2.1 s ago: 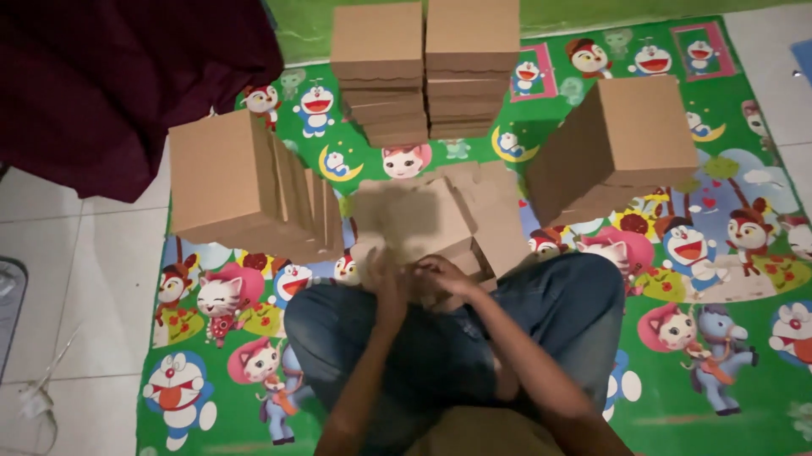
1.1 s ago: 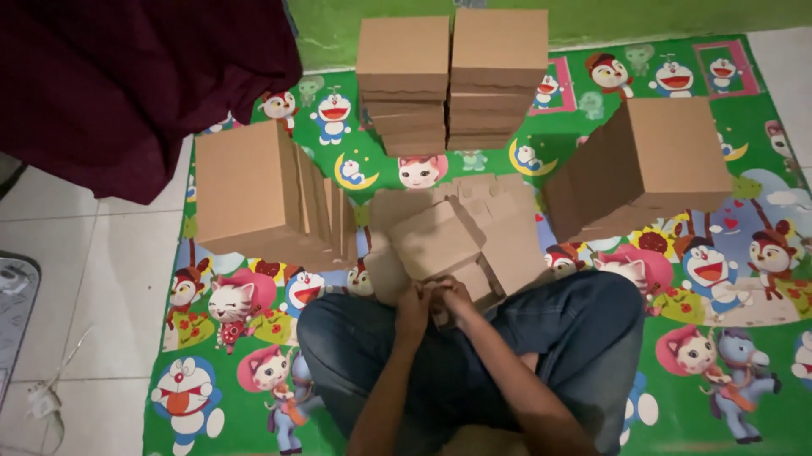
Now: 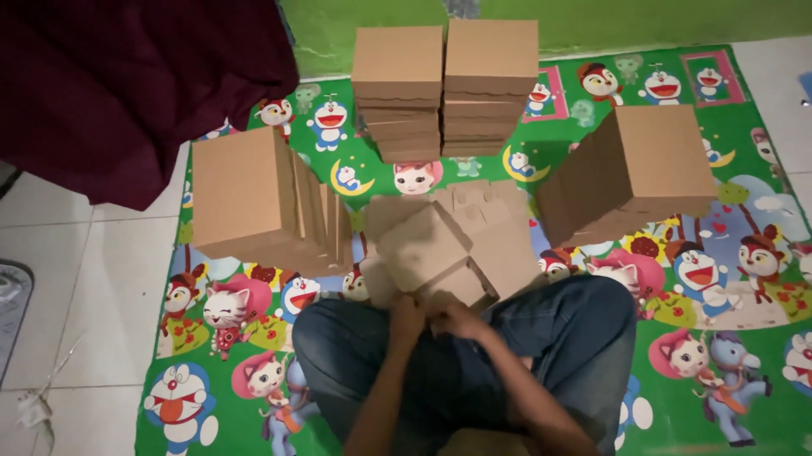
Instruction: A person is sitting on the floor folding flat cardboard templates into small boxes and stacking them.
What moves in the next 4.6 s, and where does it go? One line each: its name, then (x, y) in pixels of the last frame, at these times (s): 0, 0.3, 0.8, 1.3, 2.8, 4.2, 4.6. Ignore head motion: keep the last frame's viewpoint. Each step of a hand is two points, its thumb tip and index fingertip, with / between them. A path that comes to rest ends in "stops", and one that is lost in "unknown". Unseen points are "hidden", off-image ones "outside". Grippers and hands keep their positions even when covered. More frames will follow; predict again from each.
small brown cardboard box: (435, 263) (454, 255) (456, 250) (455, 249) (439, 255) (440, 260) (437, 265)
left hand: (418, 298)/(419, 300) (434, 310)/(428, 281) (430, 293)/(421, 300) (426, 298)/(423, 297) (413, 288)/(411, 286) stops
right hand: (433, 321)/(434, 319) (445, 317)/(442, 300) (433, 297)/(429, 283) (429, 296)/(423, 288) (424, 286)/(418, 284) (422, 287)/(416, 284) (427, 298)/(423, 293)

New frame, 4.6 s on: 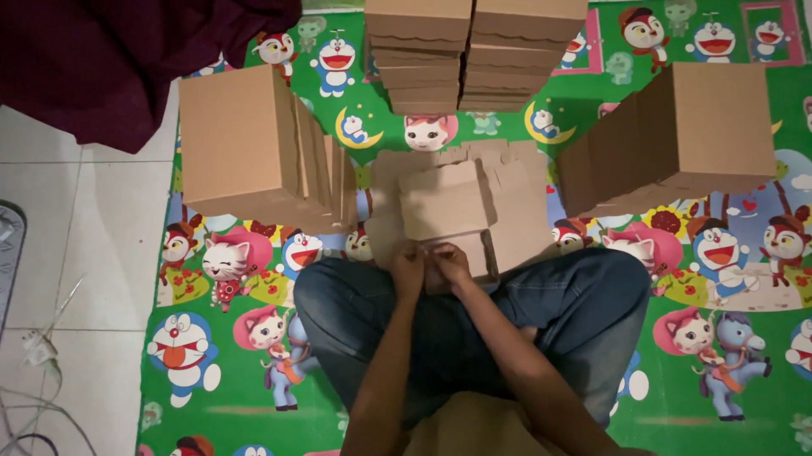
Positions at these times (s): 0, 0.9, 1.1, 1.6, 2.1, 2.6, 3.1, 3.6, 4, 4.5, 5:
small brown cardboard box: (448, 222) (446, 224) (445, 225) (452, 217) (455, 234) (453, 232) (453, 239) (456, 239) (455, 221) (478, 231) (485, 228)
left hand: (419, 247)/(417, 245) (421, 250)/(421, 261) (422, 252)/(423, 262) (437, 258)/(429, 250) (476, 212)/(465, 210) (476, 225)/(471, 221) (477, 227)/(467, 222) (483, 222)/(487, 212) (416, 227)/(389, 203) (453, 269)/(420, 240) (451, 265)/(435, 244)
right hand: (434, 254)/(430, 249) (491, 246)/(493, 250) (485, 244)/(489, 237) (484, 171)/(495, 161) (492, 219)/(493, 217) (490, 215)/(490, 214) (489, 232)/(486, 226) (498, 220)/(507, 196) (495, 178)/(485, 171) (441, 225)/(438, 213) (471, 283)/(478, 285)

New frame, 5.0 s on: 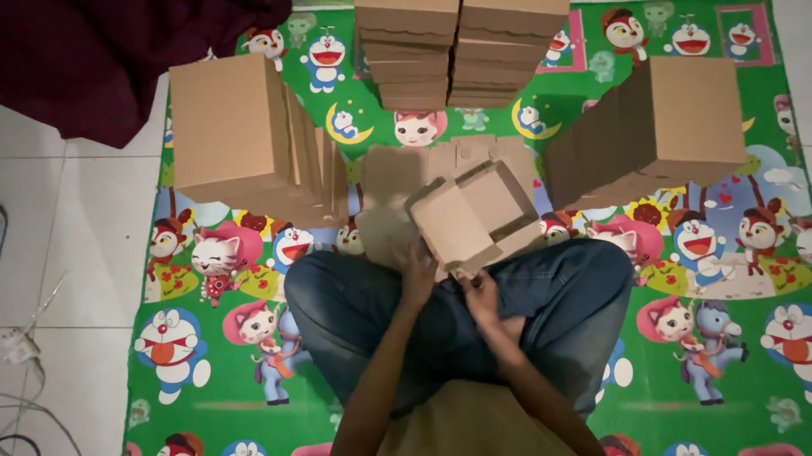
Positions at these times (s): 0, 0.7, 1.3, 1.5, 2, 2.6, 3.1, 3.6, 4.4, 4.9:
small brown cardboard box: (472, 218) (472, 209) (470, 208) (470, 210) (468, 208) (458, 210) (467, 211) (443, 213) stops
left hand: (439, 254)/(423, 234) (456, 268)/(459, 257) (454, 271)/(455, 261) (456, 271)/(456, 259) (454, 273)/(462, 262) (443, 273)/(444, 263) (413, 229)/(404, 219) (424, 243)/(415, 224) (423, 236)/(407, 221) (399, 193)/(399, 176)
right hand: (459, 273)/(465, 274) (458, 269)/(464, 269) (457, 266)/(461, 265) (455, 266)/(460, 264) (450, 269)/(456, 266) (456, 276)/(452, 260) (515, 226)/(540, 200) (488, 237)/(507, 232) (475, 233)/(483, 233) (477, 192)/(481, 195)

